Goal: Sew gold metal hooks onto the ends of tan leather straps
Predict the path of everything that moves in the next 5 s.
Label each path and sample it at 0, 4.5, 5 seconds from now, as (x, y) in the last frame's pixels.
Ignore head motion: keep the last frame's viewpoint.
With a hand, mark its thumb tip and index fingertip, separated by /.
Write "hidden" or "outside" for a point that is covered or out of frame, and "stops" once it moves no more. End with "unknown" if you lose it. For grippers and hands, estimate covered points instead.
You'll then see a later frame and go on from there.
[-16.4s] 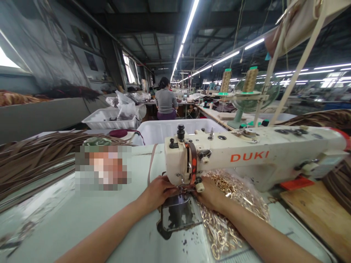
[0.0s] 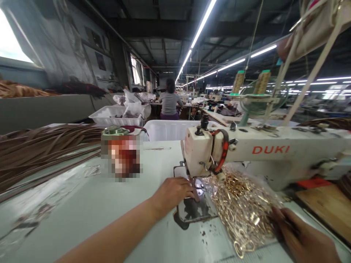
tan leather strap with gold hooks: (191, 183) (153, 163) (159, 165)
dark thread snips: (286, 221) (276, 215) (282, 217)
left hand: (198, 193)/(200, 197) (184, 202)/(197, 190) (187, 208)/(198, 191)
right hand: (276, 219)/(274, 209) (269, 215)/(272, 211) (270, 215)/(273, 211)

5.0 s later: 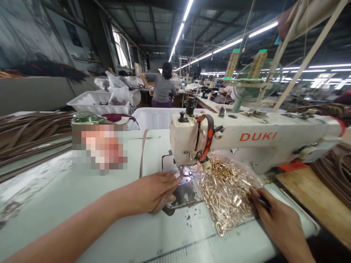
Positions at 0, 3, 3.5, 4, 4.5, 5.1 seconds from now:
tan leather strap with gold hooks: (143, 157) (183, 178) (182, 179) (185, 191) (186, 192) (185, 189)
left hand: (173, 198)/(184, 181) (193, 214)/(192, 198) (189, 216)/(189, 200) (188, 223)/(191, 200) stops

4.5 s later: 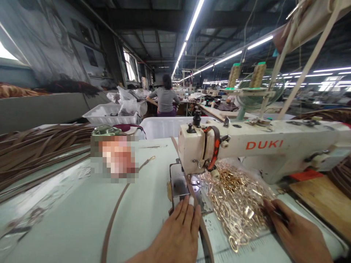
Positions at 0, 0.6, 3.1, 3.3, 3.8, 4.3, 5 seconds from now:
tan leather strap with gold hooks: (195, 201) (193, 197) (191, 193) (193, 196) (201, 221) (206, 239) (195, 204)
left hand: (197, 234)/(201, 209) (196, 234)/(201, 209) (197, 229)/(199, 209) (196, 230)/(199, 210) outside/(199, 209) outside/(201, 214) (199, 227)/(203, 219)
right hand: (266, 209)/(267, 204) (268, 210)/(270, 202) (267, 210)/(270, 204) (265, 209)/(267, 207) (266, 206)/(270, 211) (266, 205)/(272, 213) (267, 213)/(257, 198)

